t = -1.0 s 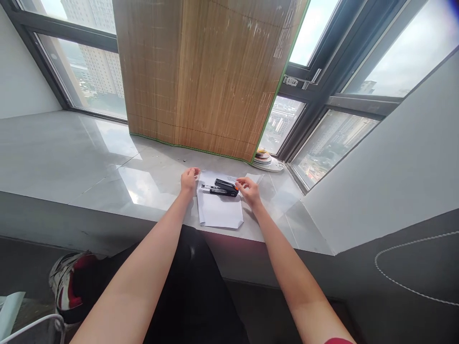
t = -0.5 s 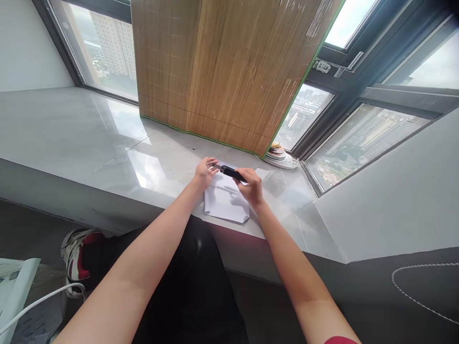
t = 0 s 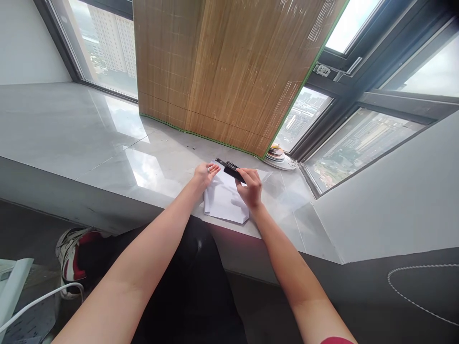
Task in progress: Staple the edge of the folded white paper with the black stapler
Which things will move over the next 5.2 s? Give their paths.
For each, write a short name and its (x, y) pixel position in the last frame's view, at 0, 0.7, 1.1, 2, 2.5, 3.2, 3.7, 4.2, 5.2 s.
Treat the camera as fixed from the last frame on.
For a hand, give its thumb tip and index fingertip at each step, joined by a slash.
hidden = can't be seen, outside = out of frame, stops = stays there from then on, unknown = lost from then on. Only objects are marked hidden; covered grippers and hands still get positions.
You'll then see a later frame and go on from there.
black stapler: (233, 171) (234, 183) stops
left hand: (210, 165)/(210, 160) (228, 155)/(232, 152) (239, 166)/(239, 160) (206, 147)/(209, 157) (200, 145)/(209, 155) (192, 145)/(198, 153) (194, 149)/(195, 146) (196, 156)/(199, 155) (212, 154)/(216, 152)
right hand: (237, 177)/(233, 172) (234, 173)/(236, 167) (231, 170)/(228, 172) (244, 155)/(240, 151) (260, 172)/(258, 167) (273, 168)/(269, 170) (267, 176)/(270, 183) (263, 176)/(266, 182) (263, 177)/(267, 182)

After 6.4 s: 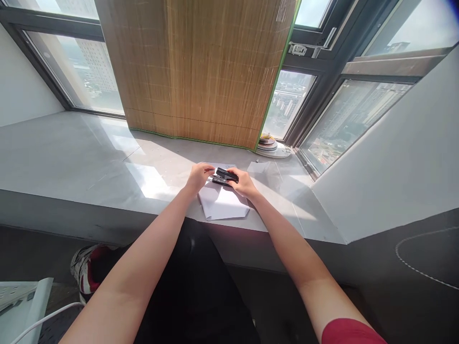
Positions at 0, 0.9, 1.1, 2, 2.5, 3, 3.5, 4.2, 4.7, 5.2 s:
black stapler: (225, 178) (229, 177) (232, 172) (232, 171) (257, 166) (249, 171) (246, 172) stops
left hand: (214, 173)/(217, 172) (215, 176)/(217, 179) (215, 173)/(215, 165) (212, 172)/(217, 158) (222, 170)/(221, 167) (223, 171)/(225, 164) (232, 182)/(240, 179) stops
right hand: (228, 182)/(225, 174) (231, 180)/(228, 173) (234, 177)/(232, 169) (233, 173)/(233, 166) (259, 169)/(259, 161) (248, 170)/(245, 164) (246, 170)/(240, 163) stops

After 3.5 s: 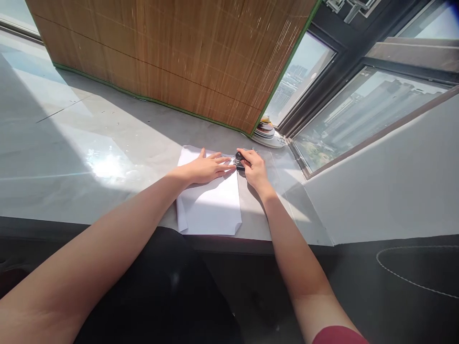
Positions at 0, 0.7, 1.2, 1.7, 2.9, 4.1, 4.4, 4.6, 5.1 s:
black stapler: (241, 161) (239, 161) (239, 162) (239, 162) (250, 157) (216, 164) (218, 168) (218, 168) (221, 166)
folded white paper: (209, 194) (210, 193) (210, 193) (210, 193) (209, 193) (215, 198) stops
left hand: (224, 174)/(234, 171) (224, 174)/(233, 173) (225, 172)/(234, 172) (225, 171)/(235, 171) (225, 170)/(233, 170) (185, 147)/(191, 150) (179, 135)/(172, 138) (161, 121)/(150, 133) (156, 121)/(145, 134)
right hand: (242, 160)/(236, 150) (242, 162)/(234, 152) (242, 162)/(234, 153) (242, 162)/(234, 154) (254, 156)/(251, 148) (219, 168)/(220, 163) unknown

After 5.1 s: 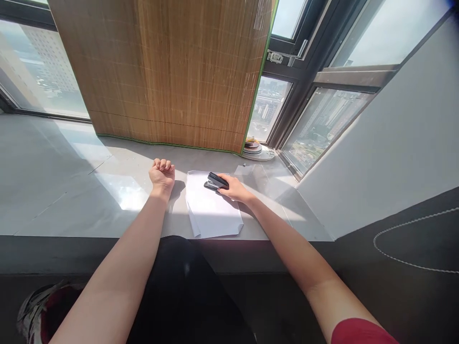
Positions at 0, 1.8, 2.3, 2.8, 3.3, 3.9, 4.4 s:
black stapler: (217, 183) (161, 179) stops
folded white paper: (213, 205) (233, 205) (169, 202) (143, 200) (143, 200) (143, 200) (147, 196)
left hand: (164, 159)/(158, 169) (206, 181)/(190, 185) (232, 278)/(229, 272) unknown
right hand: (221, 189)/(214, 177) (236, 168)/(234, 167) (181, 161)/(184, 160) (174, 157)/(177, 160) (246, 188)/(246, 195) (244, 188)/(243, 193) (244, 187)/(241, 192)

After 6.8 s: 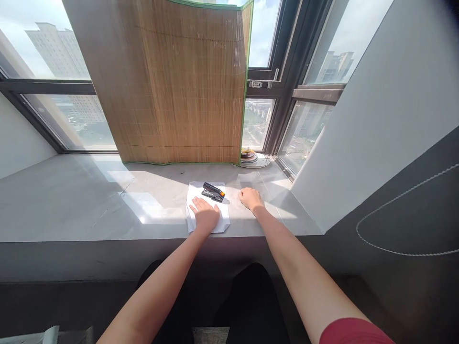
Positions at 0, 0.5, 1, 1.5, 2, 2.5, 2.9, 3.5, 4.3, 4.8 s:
black stapler: (213, 192) (213, 192) (213, 192) (211, 193) (213, 202) (215, 202) (214, 202) (215, 202) (213, 204) (208, 202)
left hand: (214, 206)/(202, 197) (214, 206)/(203, 197) (214, 206)/(202, 198) (215, 207)/(202, 198) (208, 212)/(201, 199) (206, 211)/(203, 201) (194, 211)/(198, 202) (189, 210)/(193, 201) (189, 210)/(194, 202) (179, 205)/(183, 198)
right hand: (242, 193)/(242, 199) (243, 194)/(242, 199) (243, 193)/(242, 199) (218, 196)/(220, 189) (221, 205)/(218, 198) (228, 207)/(230, 193) (228, 208)/(228, 193) (230, 207)/(227, 194) (222, 205)/(221, 191) (221, 202)/(213, 197)

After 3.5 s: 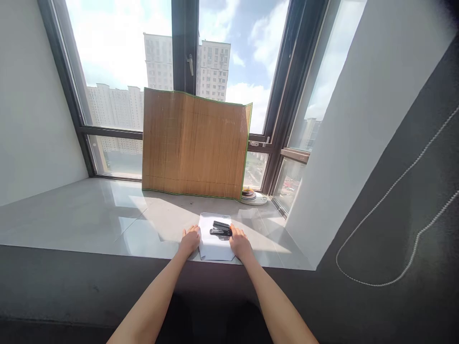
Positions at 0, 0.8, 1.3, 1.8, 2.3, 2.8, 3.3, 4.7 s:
black stapler: (221, 229) (220, 230) (218, 228) (207, 229) (220, 226) stops
right hand: (232, 237)/(230, 225) (226, 234)/(226, 221) (226, 230)/(219, 225) (218, 232)/(208, 231) (224, 231)/(224, 226) (241, 233)/(241, 241) (225, 243)/(224, 242) (245, 215)/(245, 212)

